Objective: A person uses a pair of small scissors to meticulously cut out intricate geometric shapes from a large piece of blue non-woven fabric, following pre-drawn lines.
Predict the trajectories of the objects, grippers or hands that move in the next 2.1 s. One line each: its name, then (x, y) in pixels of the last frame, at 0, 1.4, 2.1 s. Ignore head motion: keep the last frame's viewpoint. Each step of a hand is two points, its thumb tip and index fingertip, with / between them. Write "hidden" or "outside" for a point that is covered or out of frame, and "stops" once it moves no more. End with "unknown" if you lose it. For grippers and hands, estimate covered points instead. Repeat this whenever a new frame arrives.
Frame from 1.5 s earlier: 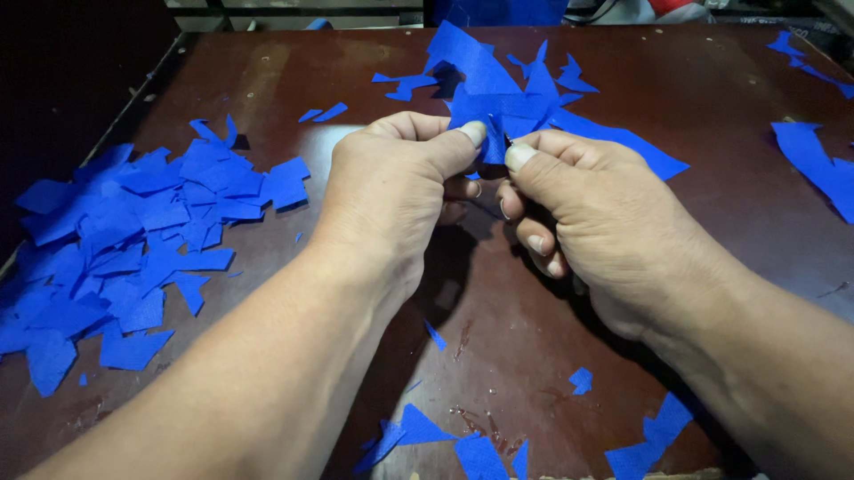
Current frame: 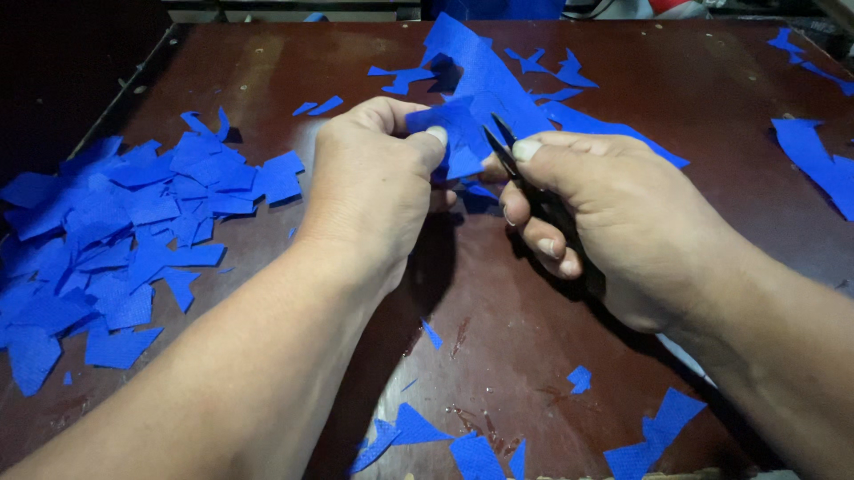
small blue fabric piece: (451, 135) (469, 142) (475, 139)
left hand: (442, 135)/(451, 126) (464, 131)/(441, 135) (468, 137)/(453, 128)
right hand: (518, 147)/(490, 174) (501, 160)/(508, 196) (507, 153)/(510, 184)

